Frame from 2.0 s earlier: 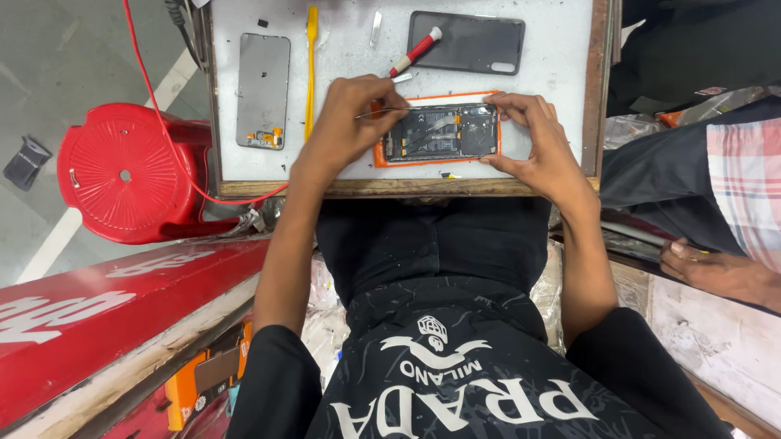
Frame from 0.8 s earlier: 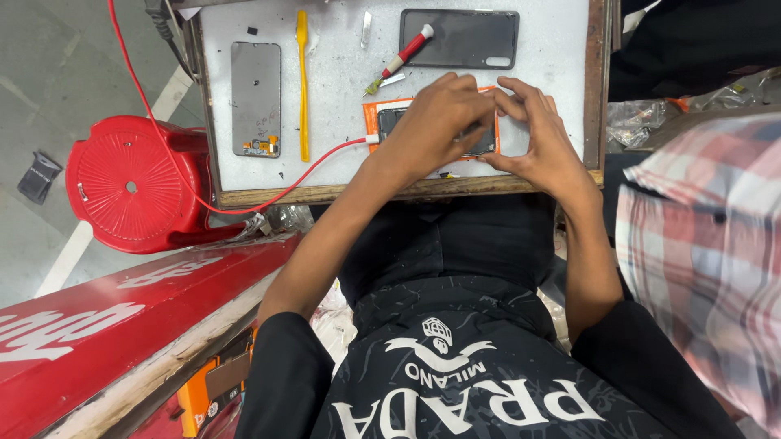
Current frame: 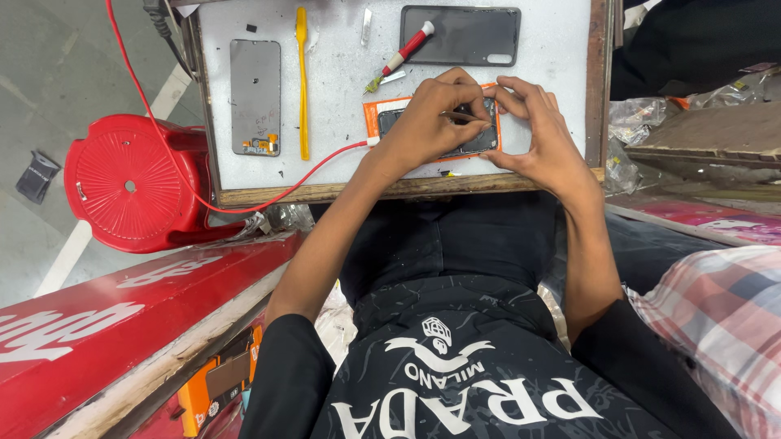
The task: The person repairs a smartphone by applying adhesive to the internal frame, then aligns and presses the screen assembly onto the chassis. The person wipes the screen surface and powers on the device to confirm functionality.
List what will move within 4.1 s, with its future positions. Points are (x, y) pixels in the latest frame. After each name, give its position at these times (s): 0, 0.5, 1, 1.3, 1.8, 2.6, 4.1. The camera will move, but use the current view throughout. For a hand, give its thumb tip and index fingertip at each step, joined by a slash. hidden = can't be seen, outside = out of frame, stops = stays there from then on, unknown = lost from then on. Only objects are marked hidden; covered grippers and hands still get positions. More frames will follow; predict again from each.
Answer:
metal tweezers: (464, 117) (461, 102) (464, 123) (462, 112) (463, 132) (458, 154) hidden
left hand: (488, 125)/(486, 117) (484, 108)/(478, 104) (482, 123)/(474, 115) (482, 113)/(474, 107) (480, 137)/(477, 127) (476, 161)/(474, 149) (371, 155)/(363, 148)

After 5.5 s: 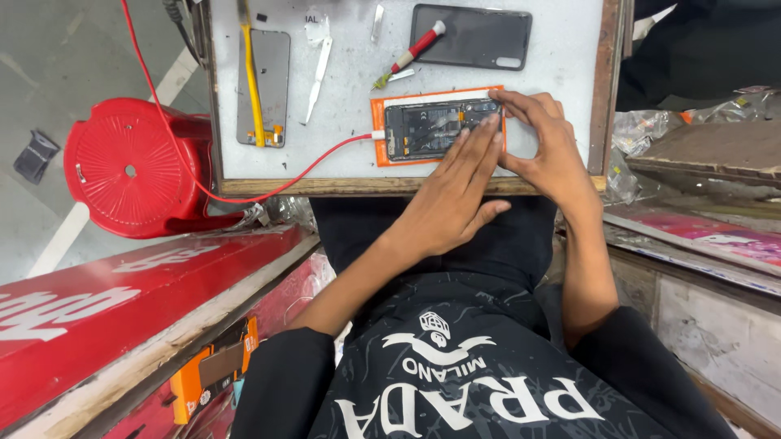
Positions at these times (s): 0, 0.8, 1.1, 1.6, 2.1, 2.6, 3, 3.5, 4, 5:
yellow toothbrush: (251, 76) (254, 72) (375, 110) (385, 127) (379, 124) (385, 132) (378, 165) (435, 178) (438, 164) (460, 135)
left hand: (506, 200)/(488, 124) (262, 86)/(243, 92) (353, 138)/(366, 112) (376, 170)/(374, 130) (378, 183)/(375, 131) (386, 174)/(378, 131) (370, 217)/(368, 172) (420, 219)/(428, 176) (411, 197)/(439, 156) (434, 140)/(475, 123)
right hand: (491, 149)/(493, 87) (480, 164)/(488, 95) (480, 160)/(488, 92) (477, 162)/(487, 96) (476, 162)/(489, 95) (476, 159)/(490, 92) (478, 157)/(490, 92) (475, 155)/(489, 88) (476, 154)/(489, 90) (482, 152)/(515, 64)

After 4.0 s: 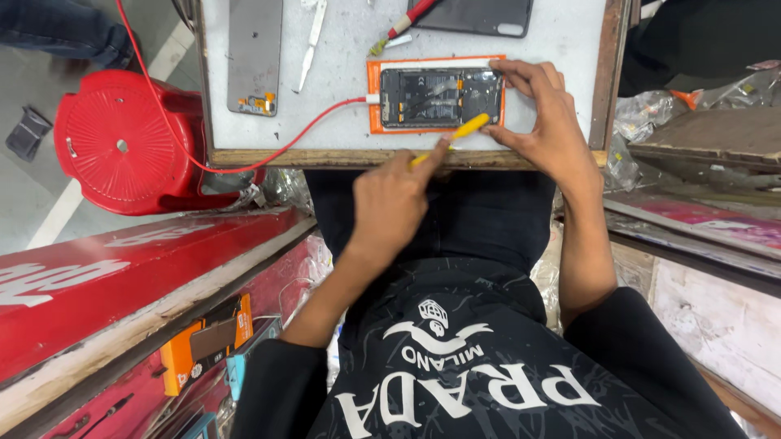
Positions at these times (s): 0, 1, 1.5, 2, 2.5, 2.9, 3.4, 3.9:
yellow toothbrush: (442, 144) (466, 113) (477, 82) (464, 73) (381, 59) (375, 85) (360, 88) (369, 159)
left hand: (413, 179)/(444, 136) (439, 120)/(482, 102) (429, 92)/(477, 77) (411, 81)/(459, 66) (357, 83)/(384, 48) (363, 144)/(368, 90) (356, 145)/(355, 93) (359, 215)/(365, 169)
right hand: (482, 135)/(498, 66) (488, 134)/(526, 39) (484, 138)/(534, 32) (480, 135)/(539, 26) (477, 133)/(477, 102) stops

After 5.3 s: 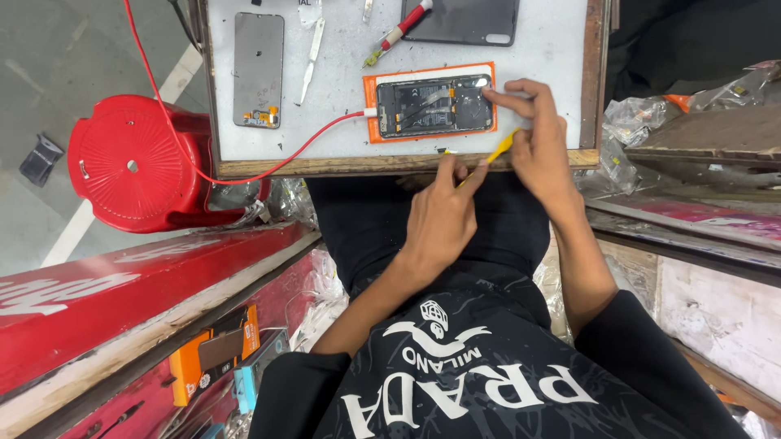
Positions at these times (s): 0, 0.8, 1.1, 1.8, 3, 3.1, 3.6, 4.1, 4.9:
yellow toothbrush: (486, 161) (462, 112) (470, 100) (293, 27) (283, 39) stops
red-handled small brush: (398, 33) (398, 33) (398, 33) (398, 33) (321, 1) outside (318, 10) stops
black phone back cover: (459, 19) (459, 19) (459, 19) (459, 19) outside outside outside outside (467, 1)
left hand: (461, 197)/(480, 161) (454, 167)/(461, 120) (455, 153)/(463, 104) (296, 69)/(295, 33) (311, 34)/(304, 15) (322, 31)/outside (531, 99)/(506, 5) (510, 29)/outside (497, 126)/(511, 49)
right hand: (528, 137)/(516, 91) (542, 128)/(535, 94) (537, 127)/(518, 100) (488, 42)/outside outside outside outside outside (512, 11)/outside

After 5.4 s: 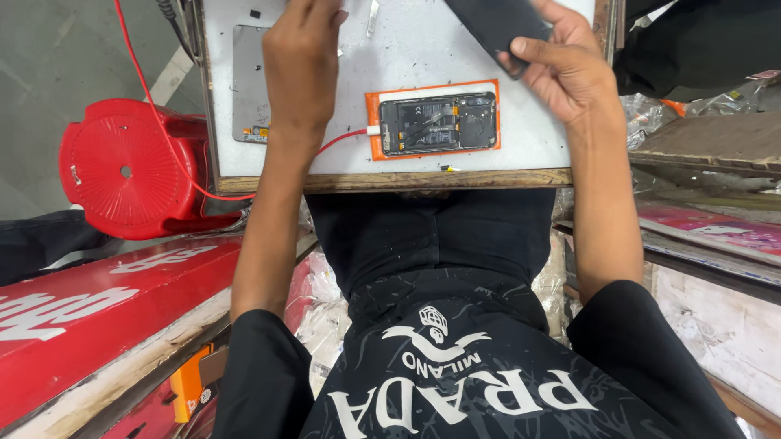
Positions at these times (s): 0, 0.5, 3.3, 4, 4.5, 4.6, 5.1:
black phone back cover: (498, 24) (475, 54) (439, 25) stops
white and green glue tube: hidden hidden hidden (405, 22) (395, 9) (392, 6) (387, 18)
left hand: (342, 13)/(337, 6) (450, 71)/(457, 49) (400, 47)/outside (368, 9)/(377, 22) (356, 3)/(378, 5) (364, 9)/outside (390, 27)/(383, 13)
right hand: (511, 45)/outside (490, 43)/(492, 40) outside outside outside unknown

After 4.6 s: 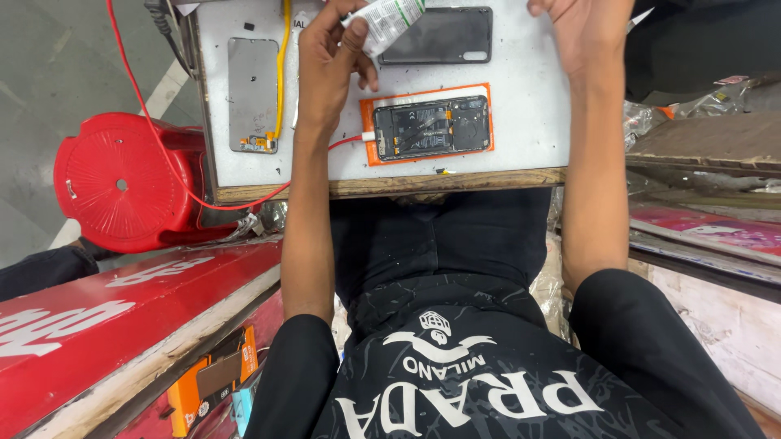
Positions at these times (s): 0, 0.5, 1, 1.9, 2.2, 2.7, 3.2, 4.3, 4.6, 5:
white and green glue tube: (389, 18) (384, 30) (430, 32) (384, 22) (392, 35) (438, 74) (444, 72) (446, 75) (441, 75) (438, 77)
left hand: (361, 22)/(377, 10) (387, 38)/(380, 25) (427, 62)/(420, 52) (366, 24)/(382, 8) (393, 41)/(398, 20) (438, 77)/(444, 61) (451, 66)/(451, 56) (446, 69)/(451, 59) (442, 69)/(448, 59) (435, 74)/(440, 64)

